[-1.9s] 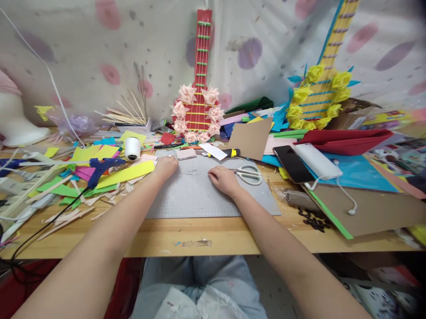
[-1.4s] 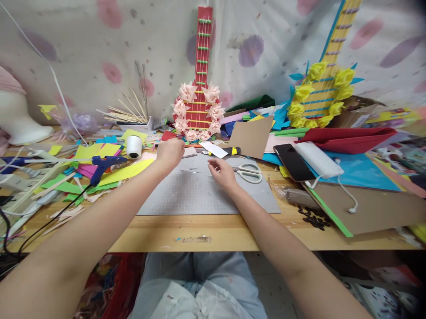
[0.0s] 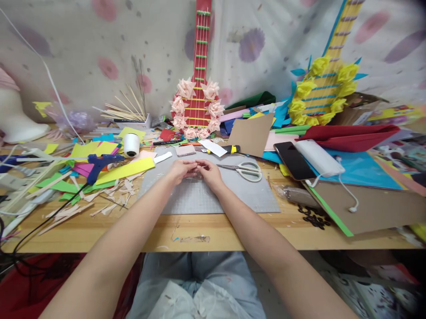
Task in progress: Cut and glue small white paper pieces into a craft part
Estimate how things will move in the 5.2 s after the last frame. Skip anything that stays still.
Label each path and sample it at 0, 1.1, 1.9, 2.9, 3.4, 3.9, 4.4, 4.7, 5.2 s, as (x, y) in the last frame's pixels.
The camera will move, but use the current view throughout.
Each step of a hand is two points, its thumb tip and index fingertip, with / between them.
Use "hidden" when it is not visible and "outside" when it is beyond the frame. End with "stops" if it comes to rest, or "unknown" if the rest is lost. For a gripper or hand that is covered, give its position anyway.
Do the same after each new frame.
long white thread: (197, 167) (200, 165) (200, 170) (189, 168) (189, 168) (188, 168) (194, 169) stops
left hand: (199, 165)/(198, 163) (202, 164)/(195, 160) (195, 174)/(197, 175) (180, 169)/(180, 172) (181, 170)/(181, 174) (179, 169)/(179, 174) (191, 171)/(190, 175) (190, 172)/(187, 177) (186, 170)/(185, 175)
right hand: (197, 166)/(194, 161) (201, 163)/(201, 164) (205, 159)/(207, 162) (200, 163)/(201, 164) (195, 164)/(197, 167) stops

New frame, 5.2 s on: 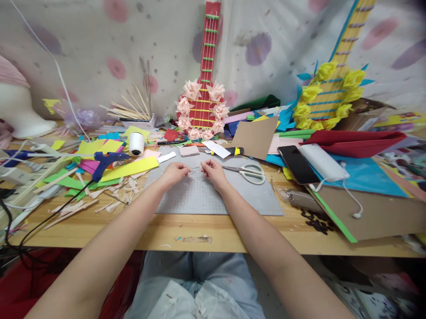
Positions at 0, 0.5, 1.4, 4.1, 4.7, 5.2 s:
white-handled scissors: (246, 172) (244, 171) (205, 166) (236, 164) (237, 163) (242, 165)
long white thread: (196, 169) (184, 169) (179, 157) hidden hidden hidden
left hand: (190, 170)/(188, 175) (180, 169)/(180, 173) (178, 156)/(177, 159) unknown
right hand: (200, 162)/(203, 166) (252, 173)/(249, 169) (204, 162)/(206, 173) (239, 170)/(240, 168) (241, 168)/(241, 165) (248, 170)/(247, 168)

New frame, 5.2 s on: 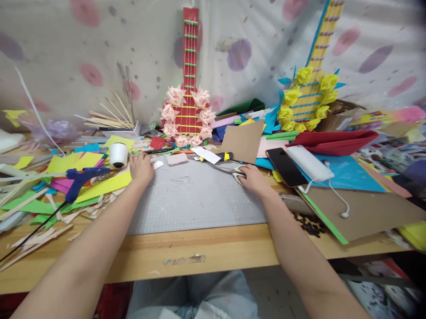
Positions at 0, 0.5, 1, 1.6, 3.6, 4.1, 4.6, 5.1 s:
white-handled scissors: (232, 172) (234, 172) (232, 173) (231, 175) (237, 182) stops
blue hot glue gun: (81, 177) (81, 177) (81, 177) (81, 177) (66, 167) (168, 155) (212, 167) (210, 169)
left hand: (152, 163)/(152, 157) (164, 170)/(164, 170) (175, 173)/(176, 173) (153, 174)/(153, 165) (83, 177)/(61, 174) (174, 163)/(165, 156) (182, 177)/(181, 174) (185, 182)/(183, 184)
right hand: (239, 176)/(238, 173) (239, 176)/(239, 171) (238, 176)/(237, 171) (238, 178)/(236, 170) (234, 176)/(228, 175) (179, 172)/(177, 166) (207, 171)/(204, 167) unknown

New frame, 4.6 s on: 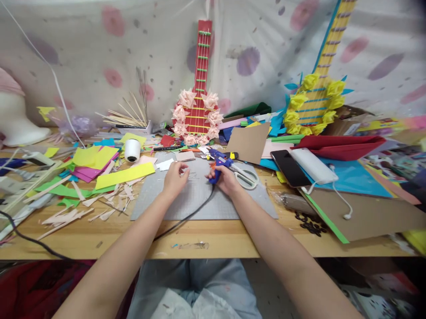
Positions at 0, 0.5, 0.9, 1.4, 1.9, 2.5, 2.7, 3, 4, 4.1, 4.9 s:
blue hot glue gun: (219, 163) (217, 165) (215, 166) (204, 172) stops
left hand: (190, 171)/(190, 168) (192, 176)/(191, 178) (179, 173)/(180, 172) (178, 176)/(179, 176) stops

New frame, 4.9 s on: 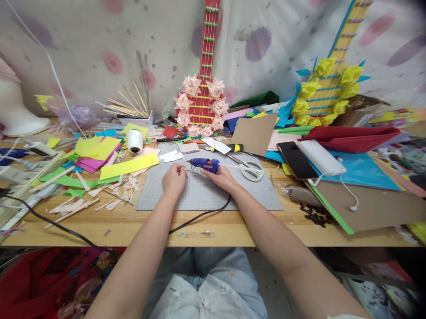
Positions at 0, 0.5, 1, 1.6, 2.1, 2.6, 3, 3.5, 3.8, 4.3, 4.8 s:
blue hot glue gun: (206, 164) (207, 164) (219, 158) (224, 155) stops
small white paper strip: (168, 155) (168, 155) (168, 155) (168, 155) (169, 154) (169, 154) (169, 153) (181, 157) (187, 161) (193, 169) (192, 168)
left hand: (182, 169)/(184, 168) (182, 168)/(184, 168) (177, 166)/(179, 165) (163, 161)/(159, 160) (168, 161)/(163, 163) (165, 159)/(161, 160) (165, 158)/(160, 159) (184, 167)/(178, 166) (189, 168)/(185, 161) (189, 163)/(187, 166) (183, 160)/(184, 161)
right hand: (202, 171)/(202, 171) (202, 170)/(202, 170) (212, 163)/(214, 167) (220, 159)/(223, 160) (221, 160)/(224, 161) (226, 165)/(231, 157) (225, 180)/(232, 175) (188, 167)/(186, 163) (196, 165)/(195, 166) (197, 170)/(196, 170) (197, 169)/(197, 169)

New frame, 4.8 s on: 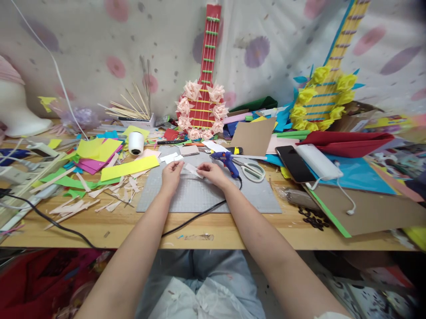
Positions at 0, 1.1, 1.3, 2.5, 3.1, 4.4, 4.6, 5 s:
right hand: (197, 172)/(197, 172) (198, 169)/(198, 169) (198, 170)/(198, 170) (197, 172)/(198, 171) (198, 160)/(199, 166) (194, 164)/(195, 171) stops

